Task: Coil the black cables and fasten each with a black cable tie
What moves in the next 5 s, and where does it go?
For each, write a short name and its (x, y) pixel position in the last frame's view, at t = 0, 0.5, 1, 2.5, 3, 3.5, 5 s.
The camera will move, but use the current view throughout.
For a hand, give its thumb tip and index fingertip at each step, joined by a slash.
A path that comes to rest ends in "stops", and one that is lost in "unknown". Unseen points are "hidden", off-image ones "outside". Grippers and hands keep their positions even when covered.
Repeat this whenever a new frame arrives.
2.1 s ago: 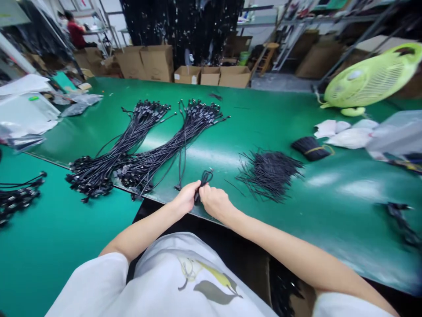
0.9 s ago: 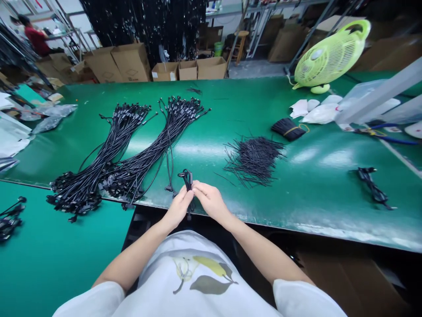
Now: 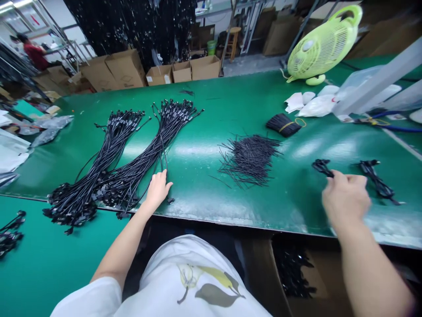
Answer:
black cable: (162, 164) (153, 170) (103, 153) (171, 186) (171, 189) (174, 207) (197, 211)
left hand: (173, 181)/(169, 171) (154, 199)/(166, 194) (81, 207)/(87, 209) (168, 193)/(172, 203) (165, 188)/(173, 201) (185, 216)/(182, 229) (199, 211)/(195, 222)
right hand: (328, 176)/(325, 175) (180, 166)/(173, 150) (163, 115)/(169, 122) (178, 193)/(181, 187) (187, 179)/(188, 190) (180, 184)/(176, 192) (201, 214)/(204, 213)

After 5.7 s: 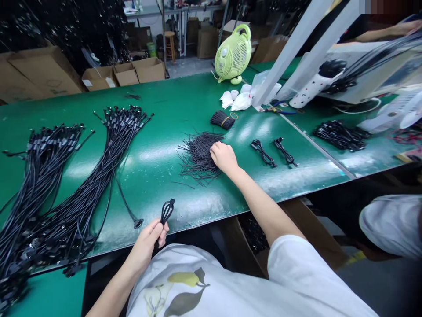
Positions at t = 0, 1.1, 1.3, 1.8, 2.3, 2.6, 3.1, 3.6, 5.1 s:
black cable: (166, 214) (162, 214) (164, 210) (158, 213) (154, 228) (139, 198) (136, 224) (147, 208) hidden
black cable tie: hidden (208, 155) (180, 195) (152, 215) (150, 230) (141, 200) (136, 221) (147, 207) hidden
left hand: (164, 220)/(167, 228) (161, 221)/(167, 216) (163, 218)/(171, 207) (161, 219)/(164, 223) (159, 233)/(159, 232) (136, 201)/(148, 192) (122, 201)/(146, 216) (149, 208)/(153, 198) (82, 189)/(82, 184)
right hand: (211, 150)/(210, 151) (210, 153)/(210, 155) (184, 192)/(182, 194) (159, 229)/(155, 223) (159, 231)/(164, 231) (146, 205)/(148, 209) (145, 217)/(148, 222) (149, 204)/(152, 211) (226, 153)/(218, 154)

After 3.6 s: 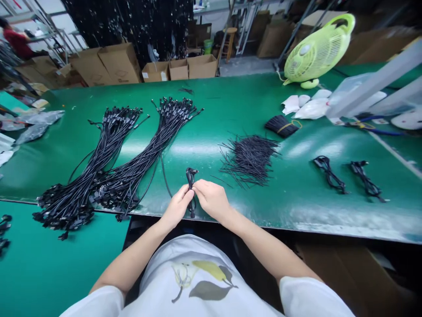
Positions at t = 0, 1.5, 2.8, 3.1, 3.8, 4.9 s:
black cable: hidden hidden (120, 91) (123, 139) (167, 162) (180, 185)
left hand: (195, 189)/(197, 183) (139, 159)/(138, 156) (90, 169)/(93, 177) (25, 173)/(40, 173) (105, 181)/(112, 173) (170, 185)/(181, 199)
right hand: (195, 187)/(194, 194) (285, 161)/(272, 160) (172, 71)/(165, 79) (186, 142)/(187, 145) (228, 165)/(220, 165) (190, 171)/(190, 185)

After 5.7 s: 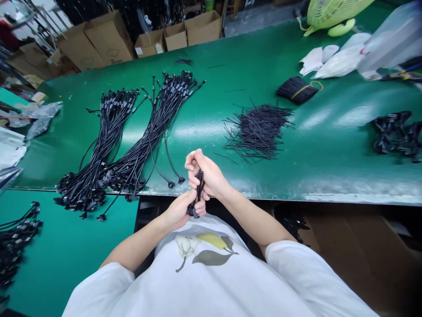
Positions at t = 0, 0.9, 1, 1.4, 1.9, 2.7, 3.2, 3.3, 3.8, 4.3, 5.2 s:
black cable: (198, 191) (204, 195) (204, 188) (217, 186) (210, 173) (206, 176) (200, 167) (203, 170) (193, 186) (197, 160) (194, 163)
black cable tie: hidden hidden hidden hidden hidden (269, 128) (203, 176) (199, 176) (193, 185) (196, 161) (195, 168)
left hand: (198, 188)/(206, 200) (208, 194)/(209, 198) (207, 191)/(210, 194) (216, 186)/(210, 199) (211, 175)/(211, 183) (207, 178)/(211, 183) (197, 171)/(203, 166) (198, 175)/(204, 168) (195, 188)/(195, 170) (200, 164)/(198, 151) (194, 168)/(198, 163)
right hand: (197, 147)/(190, 162) (194, 155)/(194, 162) (199, 154)/(198, 160) (215, 161)/(216, 167) (269, 128)/(265, 130) (271, 128)/(267, 129) (206, 177)/(203, 180) (206, 180)/(200, 180) (199, 190)/(203, 189) (201, 163)/(200, 163) (197, 169)/(195, 171)

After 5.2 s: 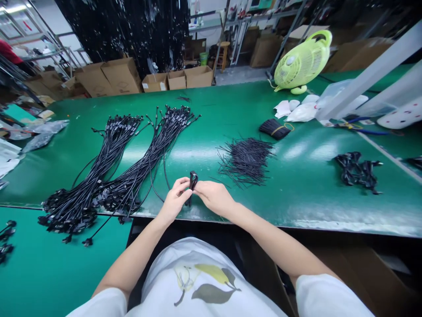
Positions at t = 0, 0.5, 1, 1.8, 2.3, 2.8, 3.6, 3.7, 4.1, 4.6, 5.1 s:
black cable: (192, 186) (195, 199) (207, 188) (219, 192) hidden hidden hidden hidden hidden hidden hidden
black cable: hidden hidden hidden hidden hidden hidden (128, 170) (130, 162) (129, 131) (174, 193) (165, 185)
black cable tie: (193, 190) (195, 197) (211, 190) hidden hidden hidden hidden hidden hidden hidden hidden
left hand: (192, 190)/(196, 186) (195, 197)/(198, 193) (214, 188)/(211, 188) (228, 189)/(225, 186) (168, 194)/(159, 179) (133, 171)/(135, 165) (110, 201)/(117, 194) (97, 211)/(105, 210) (86, 198)/(95, 201) (163, 203)/(170, 207) (146, 185)/(154, 181)
right hand: (195, 191)/(192, 194) (199, 198)/(198, 203) (211, 206)/(213, 195) (222, 201)/(224, 193) unknown

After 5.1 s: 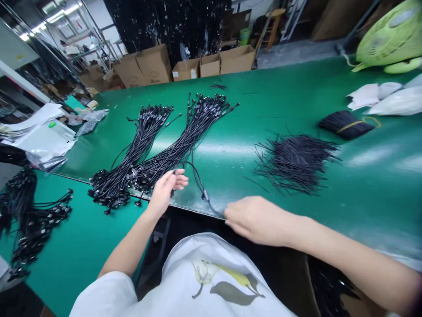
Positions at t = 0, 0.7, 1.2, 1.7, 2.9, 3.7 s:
black cable: (196, 179) (209, 186) (218, 213) (230, 219) (228, 217) (241, 202)
left hand: (178, 177)/(184, 174) (197, 184)/(201, 199) (225, 225)/(219, 228) (230, 219)/(235, 230) (238, 210)/(231, 223) (243, 207)/(238, 218)
right hand: (230, 216)/(235, 220) (219, 177)/(219, 188) (223, 195)/(215, 199) (227, 189)/(225, 196) (241, 210)/(234, 201) (304, 171)/(290, 173)

